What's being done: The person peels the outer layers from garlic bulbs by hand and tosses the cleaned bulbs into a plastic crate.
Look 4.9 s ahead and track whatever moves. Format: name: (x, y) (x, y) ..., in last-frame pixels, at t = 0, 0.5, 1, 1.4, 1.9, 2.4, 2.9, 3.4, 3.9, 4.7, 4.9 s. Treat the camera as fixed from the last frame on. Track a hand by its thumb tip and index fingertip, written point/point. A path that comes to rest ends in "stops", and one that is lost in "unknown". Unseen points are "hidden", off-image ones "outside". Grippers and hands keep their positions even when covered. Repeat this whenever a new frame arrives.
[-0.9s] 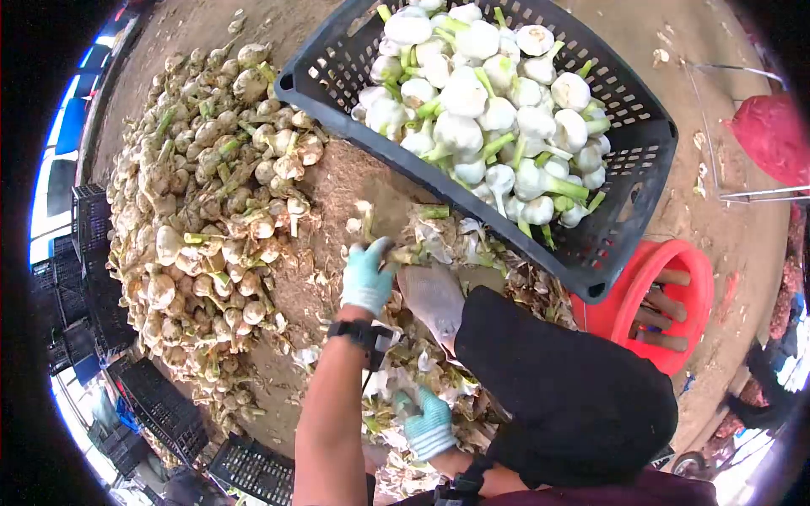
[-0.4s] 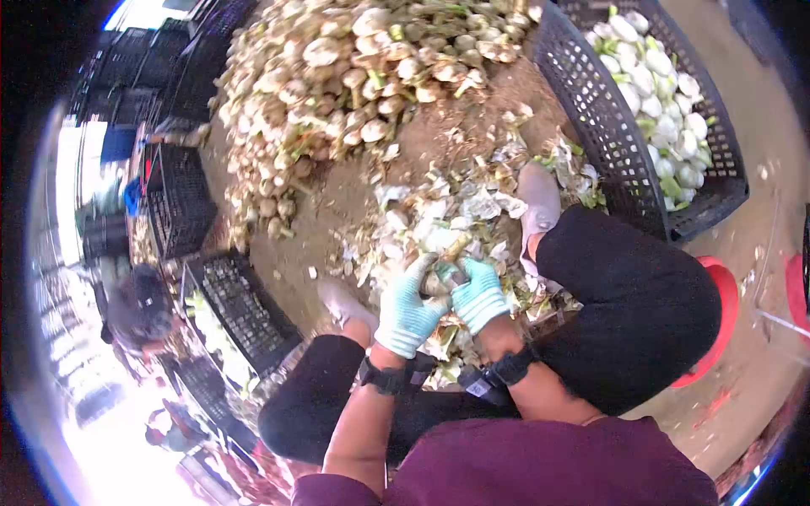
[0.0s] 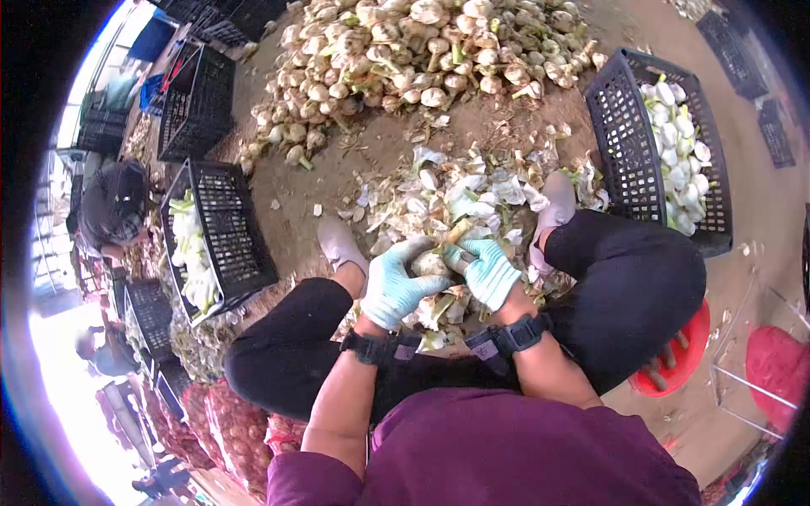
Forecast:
garlic bulb with green stem: (430, 264) (400, 280) (377, 265) (384, 284) (376, 267) (672, 139) hidden hidden hidden hidden hidden
garlic bulb with green stem: hidden hidden hidden hidden hidden hidden hidden (469, 188) (446, 248) (419, 254) (405, 254)
unpeeled garlic bulb: hidden hidden hidden hidden hidden hidden hidden (514, 116) (516, 145) stops
left hand: (445, 279)/(432, 242) (369, 274)/(399, 263) (356, 259)/(382, 250) (361, 268)/(381, 258) (341, 233)/(386, 226) (496, 124)/(503, 116) (437, 91)/(432, 101) (454, 194)/(452, 190) (462, 269)/(445, 224) (391, 250)/(419, 242) (388, 252)/(397, 235)
right hand: (450, 256)/(457, 251) (425, 266)/(427, 258) (410, 278)/(408, 271) (456, 247)/(459, 234) (416, 296)/(407, 281) (476, 241)/(475, 229) (478, 217)/(479, 210) (492, 206)/(497, 195) (459, 236)/(463, 230) (453, 259)/(456, 245) (449, 265)/(452, 254)

